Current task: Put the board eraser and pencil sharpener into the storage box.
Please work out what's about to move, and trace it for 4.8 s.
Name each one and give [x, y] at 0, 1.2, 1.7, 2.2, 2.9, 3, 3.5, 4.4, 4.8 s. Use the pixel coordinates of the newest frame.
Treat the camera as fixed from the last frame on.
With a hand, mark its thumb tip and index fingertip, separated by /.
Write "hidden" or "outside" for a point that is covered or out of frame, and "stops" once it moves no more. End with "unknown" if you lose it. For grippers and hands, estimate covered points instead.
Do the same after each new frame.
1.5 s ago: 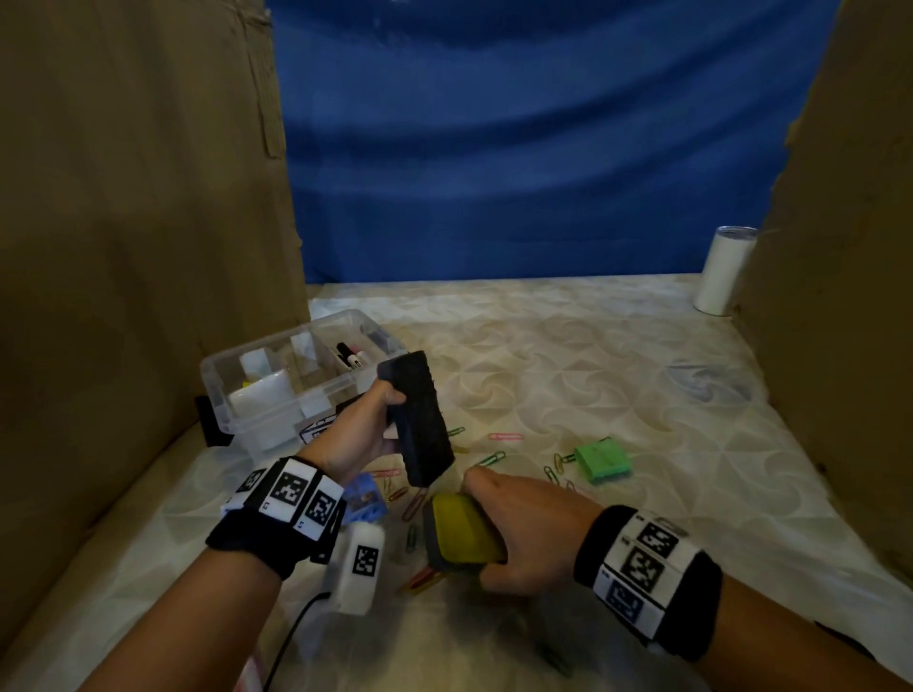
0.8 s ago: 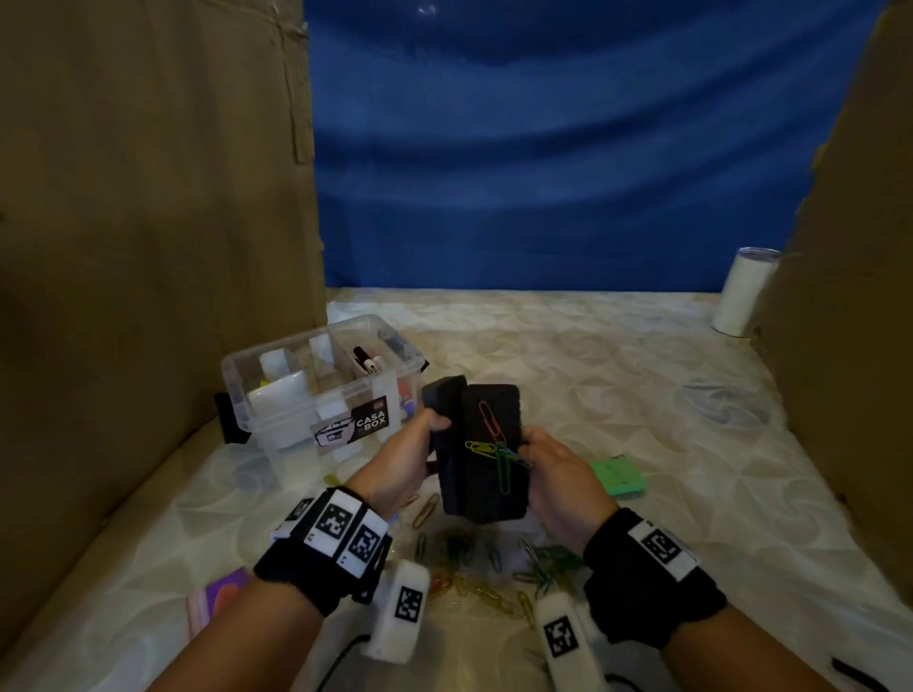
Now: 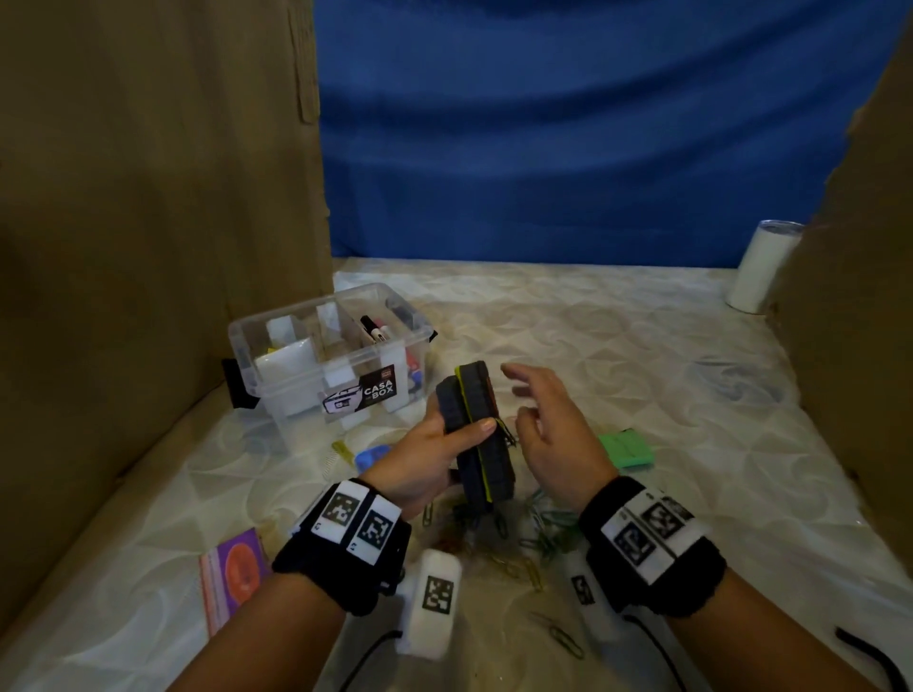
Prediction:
black board eraser: [459, 435] [271, 401] [243, 417] [374, 452] [368, 449] [368, 451] [355, 486] [353, 516] [340, 519]
yellow and black board eraser: [485, 432] [304, 391] [274, 405] [401, 443] [391, 433] [391, 435] [380, 477] [379, 507] [366, 508]
pink and black board eraser: [235, 578] [237, 648] [314, 536] [466, 435] [422, 443] [421, 442] [404, 464] [396, 491] [376, 485]
left hand: [491, 423]/[481, 391] [317, 394]/[295, 323] [284, 410]/[250, 334] [406, 438]/[380, 371] [409, 433]/[400, 379] [395, 409]/[388, 356] [383, 379]/[398, 368] [395, 357]/[433, 372] [376, 354]/[423, 400]
right hand: [517, 408]/[497, 370] [270, 616]/[292, 550] [325, 560]/[343, 527] [496, 441]/[475, 426] [433, 429]/[407, 408] [434, 425]/[401, 408] [418, 437]/[379, 438] [408, 466]/[377, 474] [396, 468]/[363, 477]

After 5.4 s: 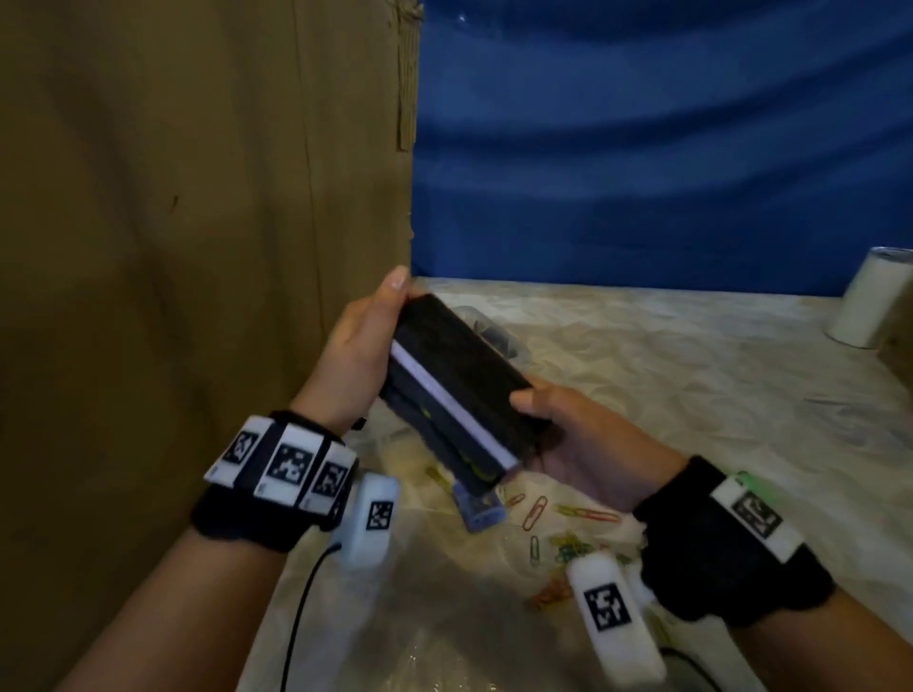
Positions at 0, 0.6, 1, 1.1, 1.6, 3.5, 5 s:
pink and black board eraser: [464, 382] [428, 313] [424, 330] [422, 333] [423, 332] hidden hidden
blue pencil sharpener: [479, 505] [479, 505] [479, 505] [479, 505] [479, 505] [479, 505] [495, 485]
green pencil sharpener: [756, 482] [756, 482] [756, 482] [756, 482] [756, 482] [756, 482] [725, 472]
left hand: [400, 269]/[438, 326] [400, 322]/[401, 320] [394, 330]/[393, 332] [392, 333]/[394, 331] [391, 339]/[397, 326] [413, 359]/[415, 359] [509, 519]/[498, 466]
right hand: [505, 394]/[469, 384] [430, 339]/[431, 297] [420, 363]/[423, 320] [418, 368]/[421, 324] [416, 365]/[420, 318] [417, 374]/[435, 402] [710, 495]/[736, 459]

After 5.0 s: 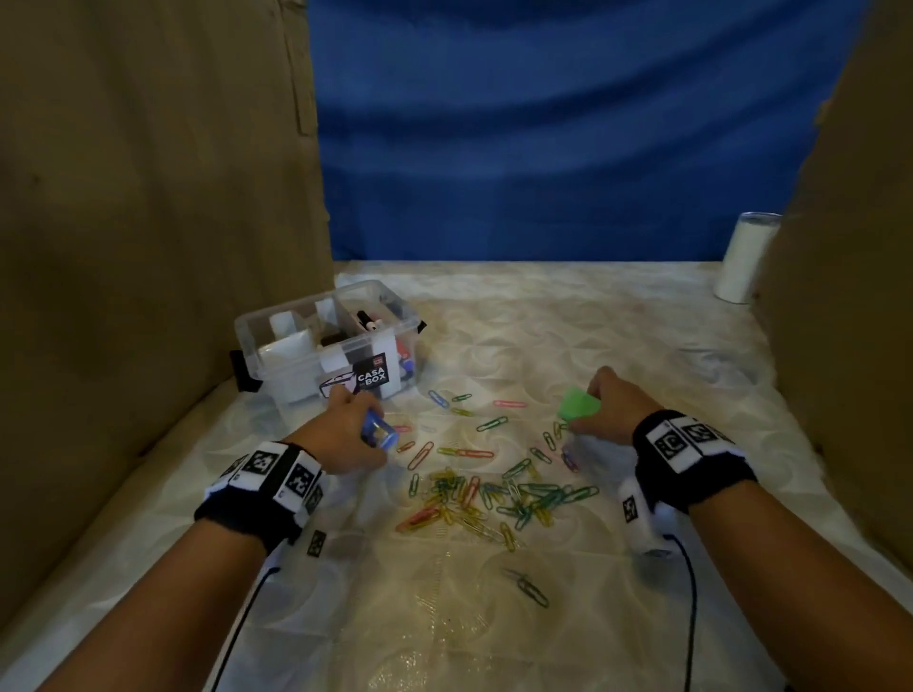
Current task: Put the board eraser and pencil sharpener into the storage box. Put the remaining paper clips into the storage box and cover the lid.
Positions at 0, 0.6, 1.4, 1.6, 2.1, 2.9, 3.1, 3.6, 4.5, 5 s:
blue pencil sharpener: [378, 431] [318, 296] [335, 326] [334, 334] stops
green pencil sharpener: [578, 407] [476, 378] [458, 386] [448, 391] [362, 316] [336, 341] stops
left hand: [386, 457]/[382, 415] [328, 306]/[317, 280] [333, 342]/[331, 309] [327, 329]/[331, 304] [282, 327]/[280, 313] [275, 336]/[285, 315] [274, 336]/[284, 314] [274, 340]/[279, 321] [420, 456]/[431, 432] [447, 493]/[454, 455]
right hand: [565, 427]/[592, 396] [476, 378]/[481, 356] [464, 397]/[461, 371] [456, 403]/[437, 374] [380, 328]/[369, 295] [338, 334]/[339, 324] [341, 343]/[344, 324] [431, 369]/[435, 351] [554, 455]/[557, 454] unknown

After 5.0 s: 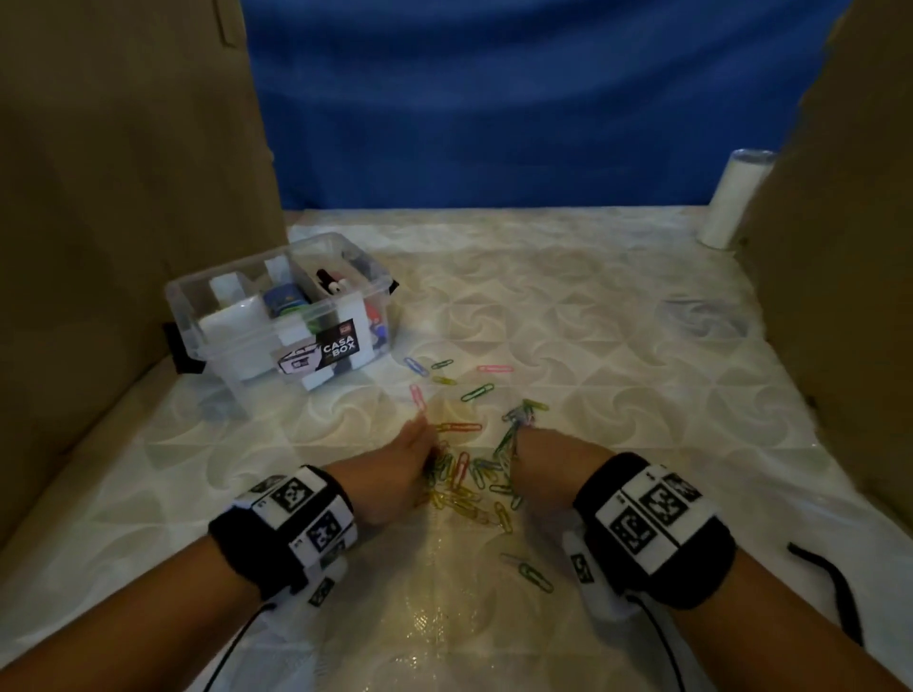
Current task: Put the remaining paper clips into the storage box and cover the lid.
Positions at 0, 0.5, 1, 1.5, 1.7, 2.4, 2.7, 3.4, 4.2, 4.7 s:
bunch of colored paper clips: [471, 474] [468, 478] [472, 473] [474, 471] [476, 471] [466, 471] [472, 473] [451, 480] [448, 478] [436, 483]
left hand: [434, 476]/[438, 432] [426, 397]/[428, 345] [417, 447]/[445, 405] [438, 499]/[435, 426] [435, 519]/[444, 443] [423, 485]/[420, 467] [416, 478]/[423, 466] [288, 346]/[288, 340] [209, 302]/[226, 294] [220, 341]/[184, 312]

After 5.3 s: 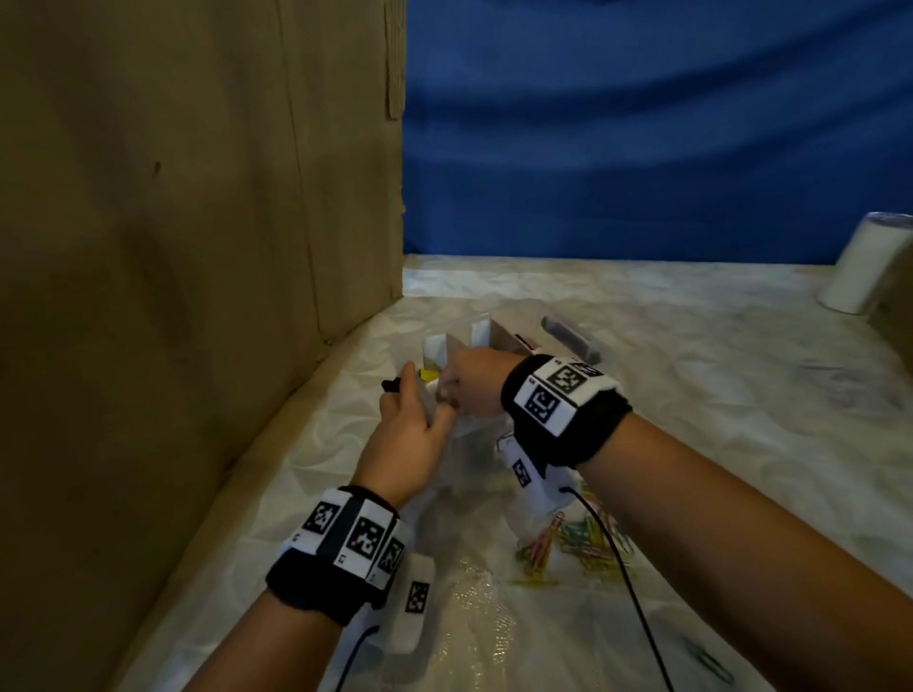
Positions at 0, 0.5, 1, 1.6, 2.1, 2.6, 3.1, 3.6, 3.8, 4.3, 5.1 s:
clear plastic storage box: [485, 378] [500, 395] stops
bunch of colored paper clips: [582, 542] [582, 542] [610, 536] [582, 543] [599, 529] [626, 532] [629, 529] [654, 552] [654, 552] [654, 552] [684, 556]
left hand: [450, 398]/[410, 356] [450, 408]/[417, 370] [553, 586]/[527, 532] [570, 576]/[552, 518] [562, 537]/[561, 537] [506, 376]/[506, 371] [459, 384]/[454, 354] [438, 380]/[423, 348] [438, 379]/[423, 348] [615, 471]/[633, 436] [624, 578]/[614, 509]
right hand: [453, 390]/[447, 382] [644, 467]/[640, 458] [698, 684]/[694, 622] [597, 601]/[591, 525] [622, 548]/[619, 539] [650, 526]/[655, 517] [654, 530]/[663, 526] [477, 357]/[478, 353] [480, 369]/[458, 366] [700, 501]/[700, 484] [659, 617]/[666, 526]

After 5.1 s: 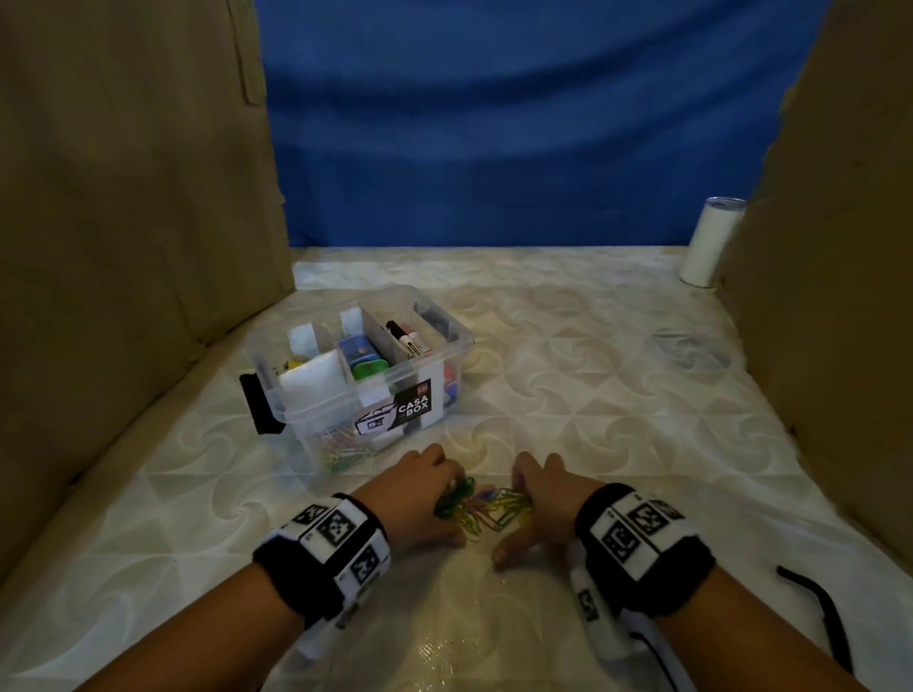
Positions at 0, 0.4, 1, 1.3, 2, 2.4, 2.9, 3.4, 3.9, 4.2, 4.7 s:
bunch of colored paper clips: [485, 508] [466, 503] [454, 509] [453, 509] [404, 521] [404, 521] [454, 512] [463, 516] [450, 511] [464, 506] [463, 516]
left hand: [470, 539]/[471, 477] [455, 505]/[458, 494] [330, 383]/[338, 367] [334, 379]/[347, 374] [300, 370]/[295, 335] [296, 370]/[291, 332] [407, 507]/[405, 502] [436, 556]/[429, 494] [441, 528]/[437, 503] [437, 528]/[444, 505] [428, 533]/[434, 527]
right hand: [494, 568]/[515, 487] [496, 500]/[492, 497] [495, 507]/[496, 503] [499, 510]/[496, 506] [323, 344]/[335, 343] [377, 348]/[358, 350] [503, 525]/[503, 492] [470, 570]/[496, 472] [467, 505]/[464, 502] [492, 500]/[499, 482] [519, 438]/[526, 464]

